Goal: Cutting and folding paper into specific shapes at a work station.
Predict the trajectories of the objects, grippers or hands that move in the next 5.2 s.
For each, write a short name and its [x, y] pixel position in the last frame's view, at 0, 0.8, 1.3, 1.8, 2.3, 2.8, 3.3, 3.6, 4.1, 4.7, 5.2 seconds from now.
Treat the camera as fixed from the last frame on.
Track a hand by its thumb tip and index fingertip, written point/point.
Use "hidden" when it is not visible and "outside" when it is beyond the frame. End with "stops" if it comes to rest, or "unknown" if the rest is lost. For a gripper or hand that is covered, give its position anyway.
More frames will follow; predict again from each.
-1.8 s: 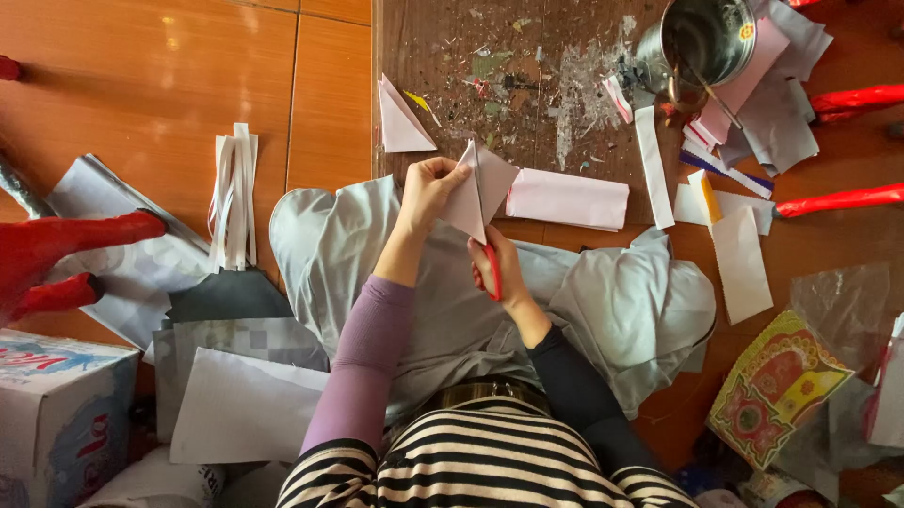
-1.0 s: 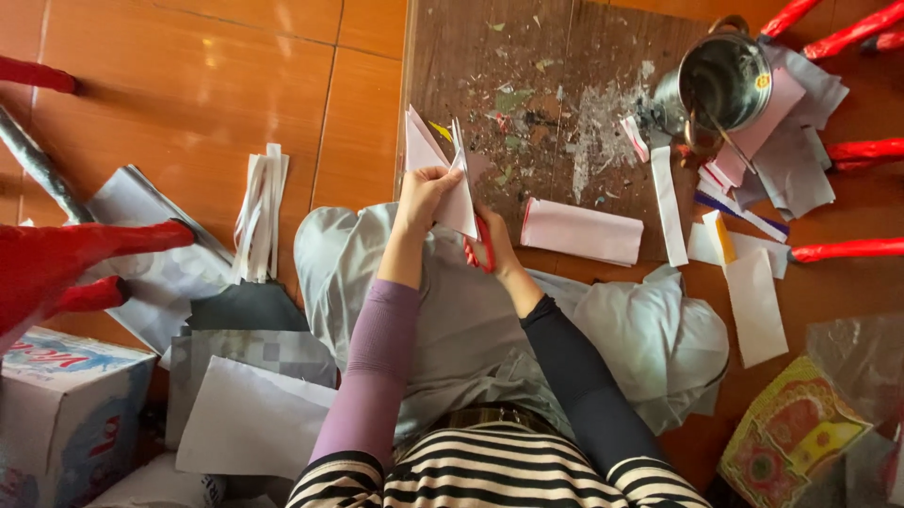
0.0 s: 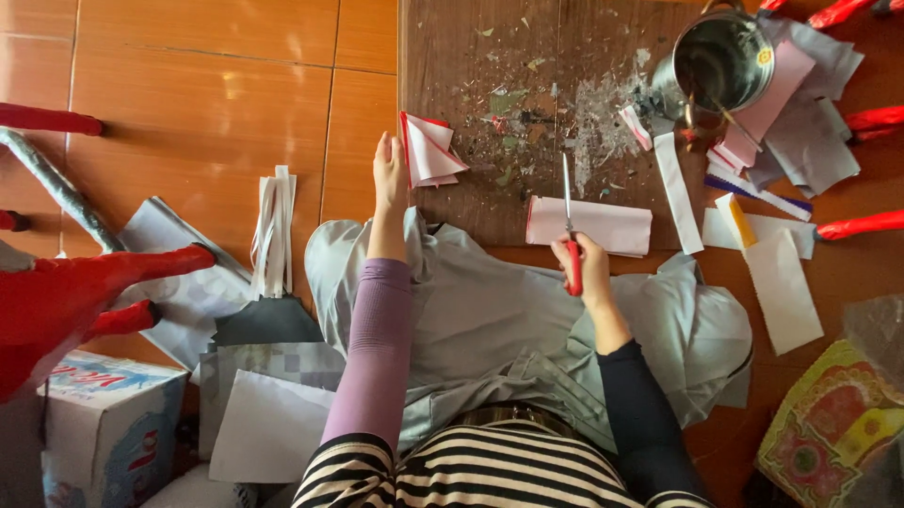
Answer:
red-handled scissors: [571, 234] [612, 219] [657, 218] [696, 242] stops
folded white paper with red edge: [590, 226] [608, 214] [569, 164] [588, 224] [593, 237] [580, 248] [580, 313] [572, 308] [593, 267] [598, 249] [576, 253]
left hand: [395, 137]/[391, 129] [548, 209]/[554, 184] [514, 215]/[514, 200] [524, 250]/[522, 227] [507, 231]/[507, 228] [513, 249]/[518, 246] [501, 265]/[520, 260] [496, 267]/[506, 274] [520, 282]/[512, 280] [517, 263]/[509, 268] [523, 270]/[516, 230]
right hand: [553, 243]/[555, 245] [566, 228]/[581, 222] [589, 240]/[619, 213] [570, 226]/[562, 237] [575, 238]/[561, 229] [564, 247]/[560, 260] [569, 274]/[567, 262] [573, 272]/[571, 274] [601, 241]/[596, 248] [573, 249]/[574, 214] [543, 265]/[541, 256]

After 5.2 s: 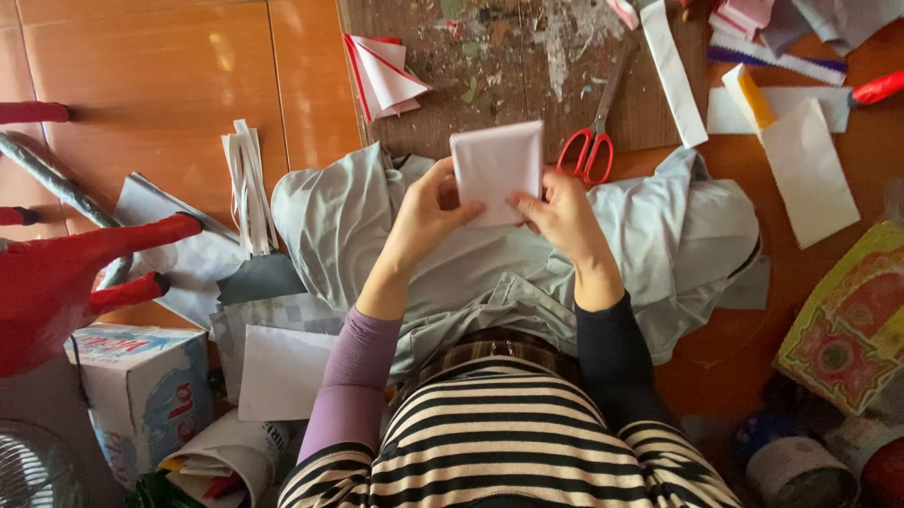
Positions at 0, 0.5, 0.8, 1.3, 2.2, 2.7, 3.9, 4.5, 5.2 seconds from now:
red-handled scissors: [599, 124] [599, 124] [599, 124] [599, 124] [599, 124] [599, 124] [441, 257] [368, 190] [413, 176]
folded white paper with red edge: [499, 172] [489, 191] [492, 200] [501, 217] [500, 189] [537, 112] [455, 85] [490, 100] [501, 110]
left hand: [483, 205]/[474, 162] [461, 167]/[466, 152] [469, 178]/[473, 170] [483, 186]/[488, 183] [457, 131]/[496, 133] [492, 139]/[505, 138] [438, 123]/[443, 115] [470, 128]/[476, 126] [484, 132]/[488, 133]
right hand: [509, 198]/[509, 188] [503, 207]/[500, 186] [501, 219]/[504, 199] [525, 180]/[521, 185] [535, 167]/[534, 164] [527, 134]/[520, 128] [509, 245]/[511, 232] [488, 184]/[488, 175] [493, 188]/[494, 196]

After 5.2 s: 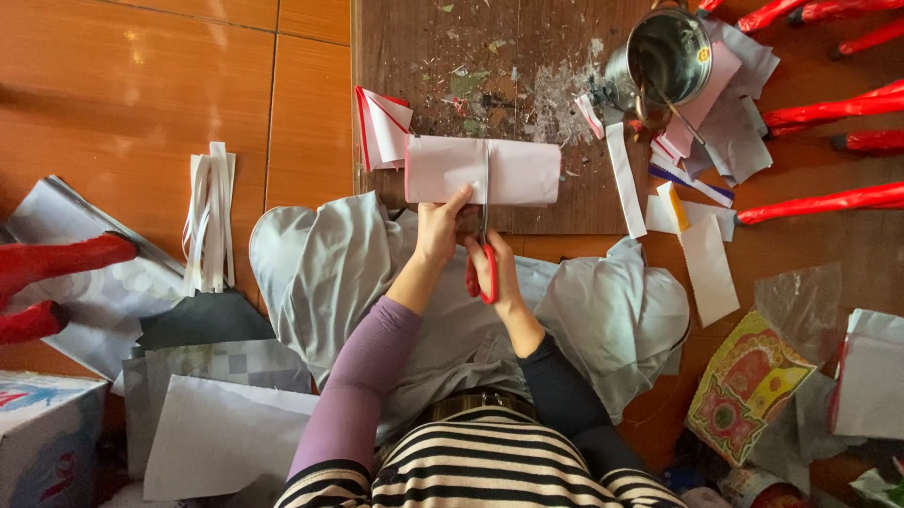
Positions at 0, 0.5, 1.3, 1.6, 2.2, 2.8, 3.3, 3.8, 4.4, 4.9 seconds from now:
red-handled scissors: [484, 237] [514, 228] [601, 240] [574, 246] [560, 240] [553, 238] [548, 234] [519, 258] [474, 272] [469, 272]
folded white paper with red edge: [482, 171] [480, 182] [527, 183] [515, 193] [498, 191] [489, 187] [485, 187] [449, 154] [456, 164] [460, 164]
left hand: [465, 187]/[467, 189] [476, 196]/[475, 200] [473, 200]/[474, 187] [467, 197]/[473, 199] [469, 194]/[471, 197] [482, 208]/[483, 204] [483, 210]/[484, 207] [443, 179]/[446, 174] [445, 187]/[447, 182] [449, 189]/[450, 184]
right hand: [469, 239]/[468, 246] [478, 222]/[475, 231] [529, 216]/[538, 195] [521, 226]/[526, 200] [515, 228]/[521, 218] [508, 228]/[515, 224] [509, 227]/[519, 217] [496, 244]/[493, 242] [468, 264]/[468, 258] [470, 268]/[473, 262]

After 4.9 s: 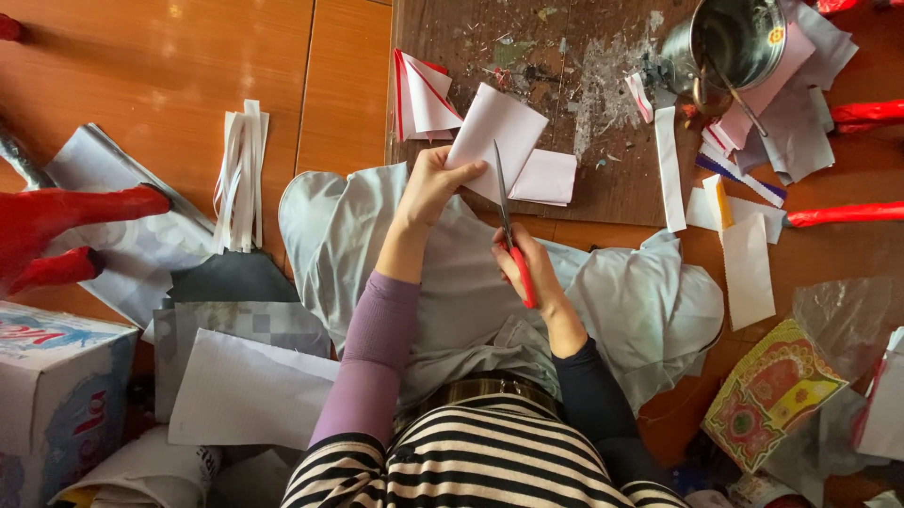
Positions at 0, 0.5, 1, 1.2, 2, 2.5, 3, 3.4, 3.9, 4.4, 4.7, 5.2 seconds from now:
red-handled scissors: [510, 240] [504, 241] [511, 234] [510, 236] [503, 235] [491, 201] [462, 170] [507, 193] [579, 220] [566, 220] [575, 207] [576, 205]
folded white paper with red edge: [496, 141] [494, 144] [510, 166] [509, 166] [492, 188] [478, 186] [443, 143] [436, 127] [452, 124] stops
small folded white paper square: [545, 178] [545, 178] [545, 178] [545, 178] [545, 178] [545, 178] [545, 178] [545, 178] [561, 194] [552, 219] [558, 207] [582, 206]
left hand: [482, 164]/[484, 160] [481, 165]/[484, 160] [498, 185]/[502, 179] [499, 185]/[502, 182] [485, 161]/[485, 168] [481, 156]/[481, 163] [437, 119]/[439, 128] [413, 112]/[422, 111] [537, 178]/[530, 155] [518, 195]/[523, 186] [516, 197]/[520, 189] [536, 213]/[532, 213]
right hand: [494, 248]/[497, 243] [487, 248]/[490, 252] [492, 237]/[493, 241] [494, 239]/[497, 243] [487, 239]/[484, 237] [496, 189]/[476, 205] [449, 172]/[445, 156] [491, 207]/[494, 206] [566, 217]/[564, 220] [562, 218]/[574, 223] [573, 221]/[597, 210] [541, 201]/[535, 209]

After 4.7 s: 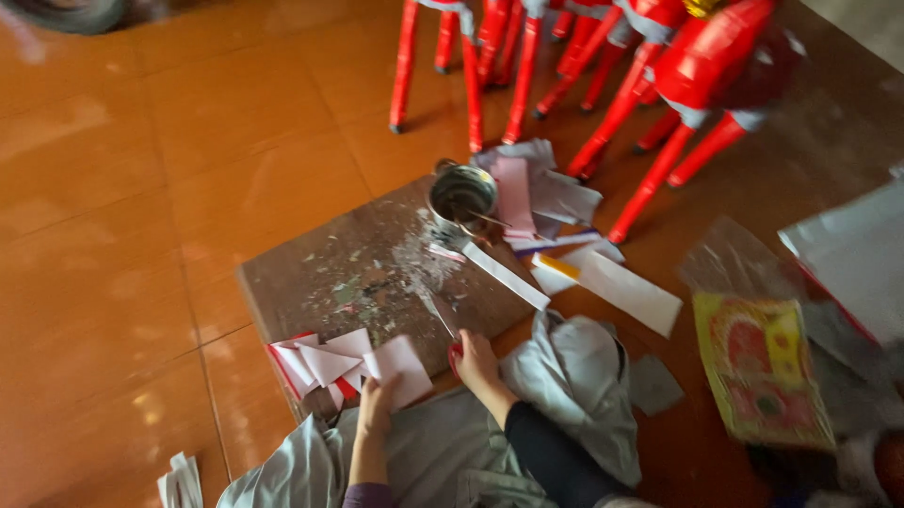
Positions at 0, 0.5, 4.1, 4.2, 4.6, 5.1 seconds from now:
red-handled scissors: [452, 339] [451, 336] [452, 318] [452, 318] [430, 359] [422, 407]
small folded white paper square: [400, 371] [419, 353] hidden hidden [362, 359] [290, 384]
left hand: [401, 375]/[401, 367] [425, 371]/[426, 371] unknown
right hand: [453, 351]/[460, 330] [424, 358]/[429, 365] [455, 340]/[459, 330] [453, 334]/[458, 333] [430, 373]/[429, 366] [417, 423]/[418, 422]

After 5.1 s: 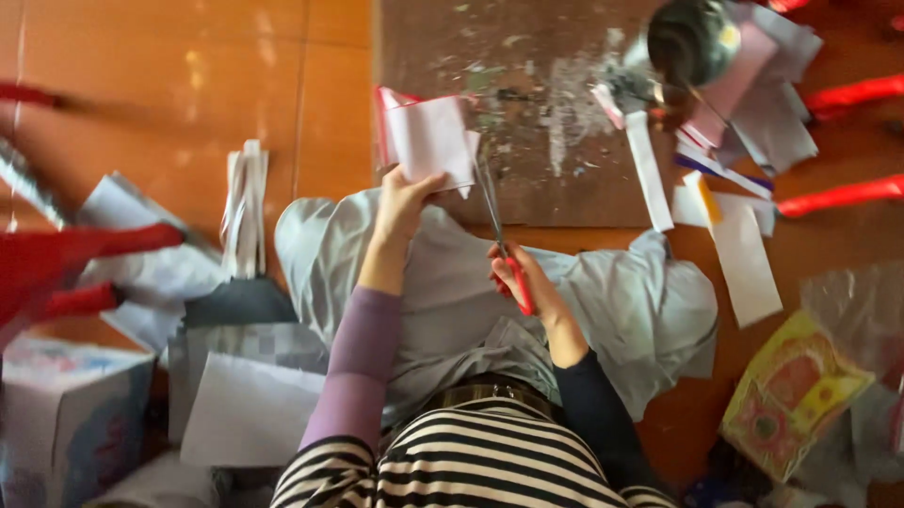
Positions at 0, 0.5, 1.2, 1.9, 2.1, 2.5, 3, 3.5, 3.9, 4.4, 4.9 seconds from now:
red-handled scissors: [504, 250] [496, 249] [494, 247] [490, 247] [489, 247] [490, 252] [485, 250] [478, 254] [477, 254] [473, 253] [479, 240]
small folded white paper square: [431, 143] [452, 159] [460, 165] [460, 168] [462, 168] [465, 171] [465, 170] [449, 176] [459, 195] [457, 194] [465, 206]
left hand: [441, 173]/[440, 165] [456, 190]/[453, 178] [459, 199]/[457, 174] [458, 201]/[451, 163] [458, 201]/[451, 166] [460, 203]/[452, 165] [456, 197]/[451, 169] [434, 165]/[430, 177] [447, 180]/[446, 184] [440, 168]/[440, 181] [456, 180]/[457, 189]
right hand: [496, 262]/[491, 259] [485, 260]/[484, 254] [480, 262]/[481, 250] [476, 262]/[479, 252] [475, 261]/[481, 253] [478, 262]/[481, 261] [473, 261]/[479, 265] [464, 264]/[471, 268] [462, 262]/[467, 267] [460, 262]/[464, 267] [462, 250]/[464, 251]

